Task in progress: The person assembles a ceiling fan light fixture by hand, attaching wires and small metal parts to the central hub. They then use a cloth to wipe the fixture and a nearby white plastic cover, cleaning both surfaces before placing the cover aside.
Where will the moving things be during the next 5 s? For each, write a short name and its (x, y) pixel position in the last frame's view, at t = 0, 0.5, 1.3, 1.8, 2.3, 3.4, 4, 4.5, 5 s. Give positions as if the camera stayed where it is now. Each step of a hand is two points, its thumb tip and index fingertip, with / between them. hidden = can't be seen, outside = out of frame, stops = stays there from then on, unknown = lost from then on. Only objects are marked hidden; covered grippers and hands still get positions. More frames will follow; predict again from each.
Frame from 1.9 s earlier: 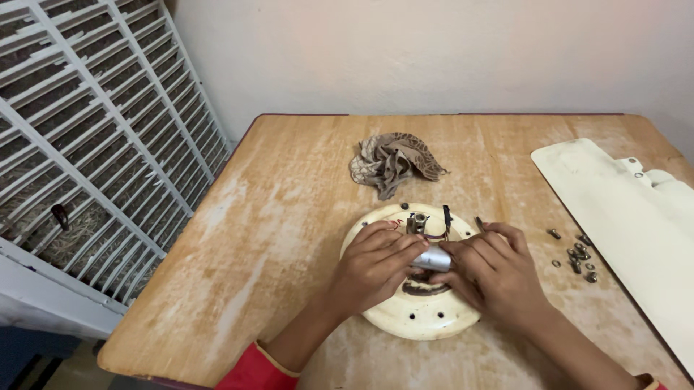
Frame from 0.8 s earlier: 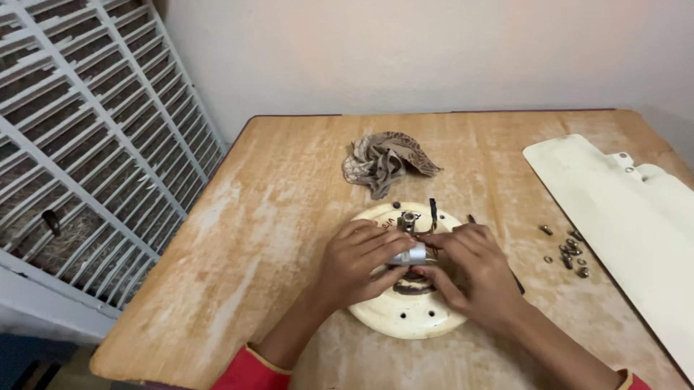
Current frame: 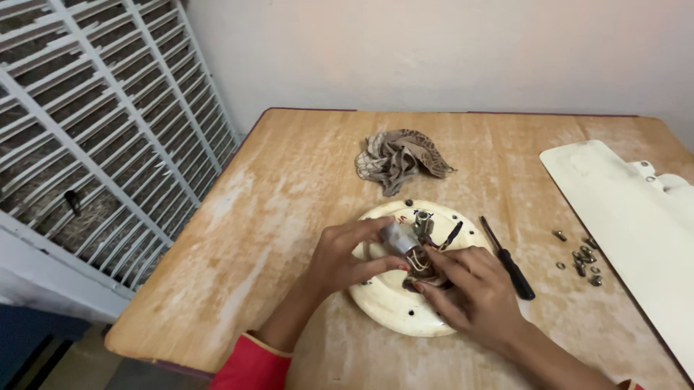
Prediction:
left hand: (400, 266)/(390, 218) (401, 263)/(392, 210) (402, 253)/(392, 217) (393, 262)/(391, 218) (393, 241)/(398, 222) (391, 249)/(398, 227) (391, 250)/(398, 229) (395, 255)/(403, 233) (387, 247)/(403, 231)
right hand: (424, 288)/(430, 248) (417, 288)/(418, 250) (420, 286)/(418, 255) (434, 273)/(428, 253) (393, 263)/(416, 240) (404, 264)/(419, 246) (408, 264)/(419, 246) (405, 265)/(422, 245) (407, 265)/(424, 242)

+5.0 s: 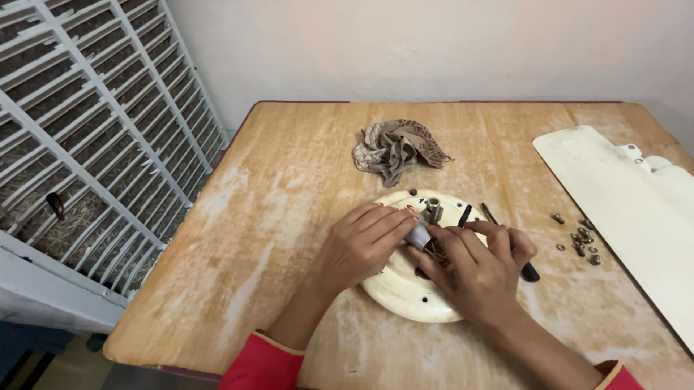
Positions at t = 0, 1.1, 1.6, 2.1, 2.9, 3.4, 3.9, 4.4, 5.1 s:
round cream ceiling fan motor housing: (426, 257) (426, 257) (426, 257) (426, 257) (426, 257) (426, 257) (426, 257) (428, 260) (406, 247)
silver cylindrical capacitor: (418, 235) (418, 234) (416, 233) (415, 233) (417, 233) (414, 234) (408, 228) (404, 229) (368, 206)
left hand: (397, 234)/(414, 216) (396, 233)/(413, 215) (392, 232)/(412, 213) (397, 236)/(414, 214) (399, 234)/(416, 212) (403, 235)/(414, 214) (408, 252)/(391, 204) (407, 251)/(385, 208) (354, 215)/(357, 209)
right hand: (417, 251)/(435, 227) (417, 253)/(445, 224) (415, 249)/(435, 224) (412, 249)/(434, 223) (417, 246)/(434, 223) (412, 246)/(431, 222) (495, 198)/(507, 188) (475, 221)/(474, 221) (454, 213)/(448, 211)

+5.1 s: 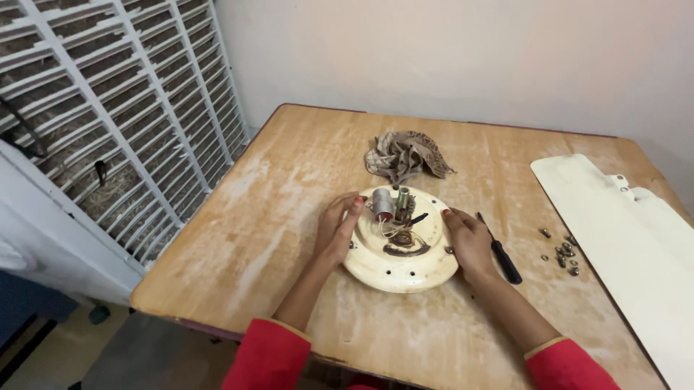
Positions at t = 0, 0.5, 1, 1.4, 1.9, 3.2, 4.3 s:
round cream ceiling fan motor housing: (401, 238) (385, 225) stops
left hand: (359, 202)/(361, 201) (329, 190)/(339, 193) (331, 213)/(321, 195) (468, 280)/(466, 242) (507, 289)/(511, 264) (599, 281)/(620, 259) (464, 212)/(460, 185)
right hand: (446, 211)/(441, 210) (429, 201)/(428, 201) (448, 223)/(449, 213) (508, 253)/(518, 237) (515, 274)/(522, 265) (648, 281)/(653, 267) (485, 217)/(505, 192)

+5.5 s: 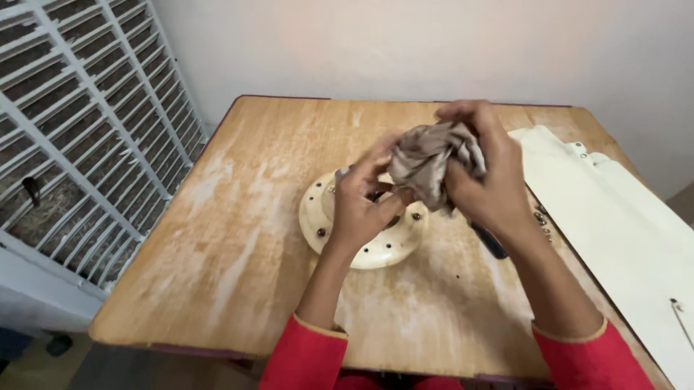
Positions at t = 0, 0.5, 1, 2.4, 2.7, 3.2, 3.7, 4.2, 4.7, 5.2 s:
round cream ceiling fan motor housing: (363, 217) (363, 217) (366, 222) (372, 220) (367, 225) (368, 217) (375, 219) (373, 218) (375, 221) (381, 224)
brown patterned cloth: (436, 160) (437, 206) (401, 229) (341, 262) (405, 211) (382, 239) (387, 232) (384, 240) (367, 261) (469, 173)
left hand: (412, 192)/(388, 138) (388, 224)/(386, 198) (320, 214)/(308, 192) (316, 207)/(313, 187) (316, 205)/(317, 189) (358, 221)/(345, 204) (360, 222)/(348, 199) (356, 221)/(349, 201) (356, 221)/(349, 202) (342, 211)/(344, 195)
right hand: (463, 161)/(452, 121) (424, 211)/(427, 177) (391, 243)/(389, 208) (338, 269)/(329, 247) (397, 210)/(399, 200) (376, 247)/(376, 226) (390, 238)/(390, 223) (382, 252)/(373, 227) (369, 269)/(363, 239) (473, 160)/(462, 161)

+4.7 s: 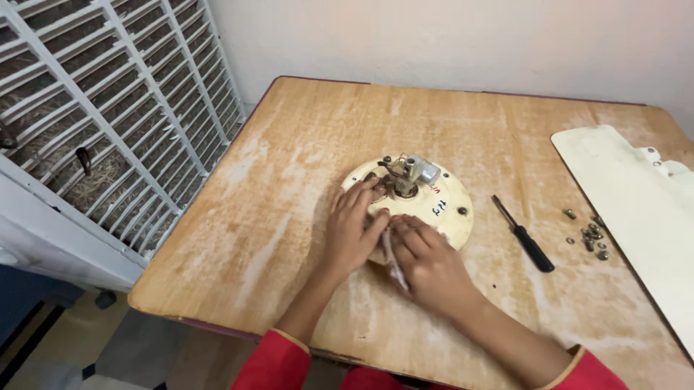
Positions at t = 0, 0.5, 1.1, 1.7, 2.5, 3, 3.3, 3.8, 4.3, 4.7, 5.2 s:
silver cylindrical capacitor: (424, 169) (424, 169) (425, 178) (421, 191) (398, 190) (397, 191) (396, 188) (397, 179) (400, 180) stops
brown patterned cloth: (396, 253) (517, 163) (438, 218) (453, 178) (472, 164) (419, 160) (466, 130) (428, 171) (449, 195) (451, 207) (442, 185)
left hand: (386, 211)/(379, 190) (371, 199)/(374, 182) (420, 167)/(407, 152) (422, 178)/(420, 167) (425, 200)/(416, 167) (422, 204)/(419, 172) (414, 199)/(408, 163) (407, 189)/(415, 166) (408, 182)/(412, 160) (406, 187)/(414, 163) (399, 185)/(413, 166)
right hand: (398, 262)/(393, 230) (523, 149)/(509, 149) (438, 245)/(438, 200) (458, 188)/(445, 162) (461, 184)/(463, 137) (426, 169)/(406, 159) (470, 159)/(448, 124) (430, 184)/(413, 169) (445, 228)/(431, 208) (449, 239)/(430, 210) (444, 209)/(431, 190)

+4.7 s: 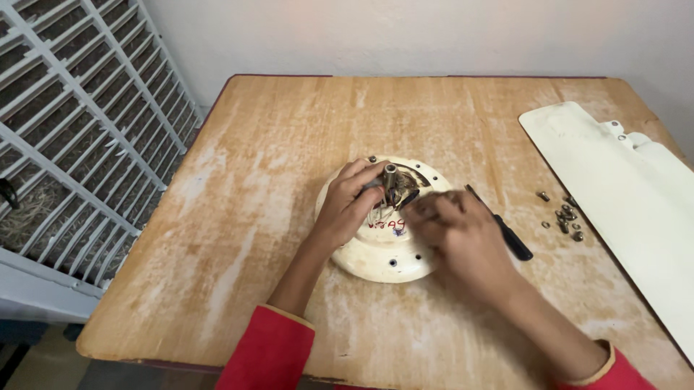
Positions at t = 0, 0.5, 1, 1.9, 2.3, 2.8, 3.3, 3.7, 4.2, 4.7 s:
round cream ceiling fan motor housing: (386, 220) (387, 223) (387, 219) (387, 217) (386, 214) (388, 212) (398, 221) (406, 221) (403, 217) (412, 220)
silver cylindrical capacitor: (372, 185) (374, 186) (375, 184) (374, 181) hidden hidden hidden (409, 171) stops
brown patterned cloth: (425, 210) (415, 186) (417, 203) (386, 229) (412, 222) (390, 232) (410, 225) (418, 251) (435, 204) (463, 178)
left hand: (377, 192)/(385, 164) (370, 190)/(384, 168) (370, 187)/(380, 170) (369, 187)/(377, 168) (372, 187)/(380, 167) (368, 186)/(380, 164) (376, 181)/(384, 164) (415, 236)/(412, 219) (416, 248)/(416, 222) (413, 200)/(384, 166)
right hand: (425, 244)/(404, 215) (419, 211)/(403, 192) (413, 244)/(387, 218) (391, 255)/(374, 238) (409, 230)/(399, 225) (387, 257)/(379, 237) (406, 239)/(398, 225) (419, 242)/(417, 223) (435, 197)/(435, 176) (469, 169)/(462, 174)

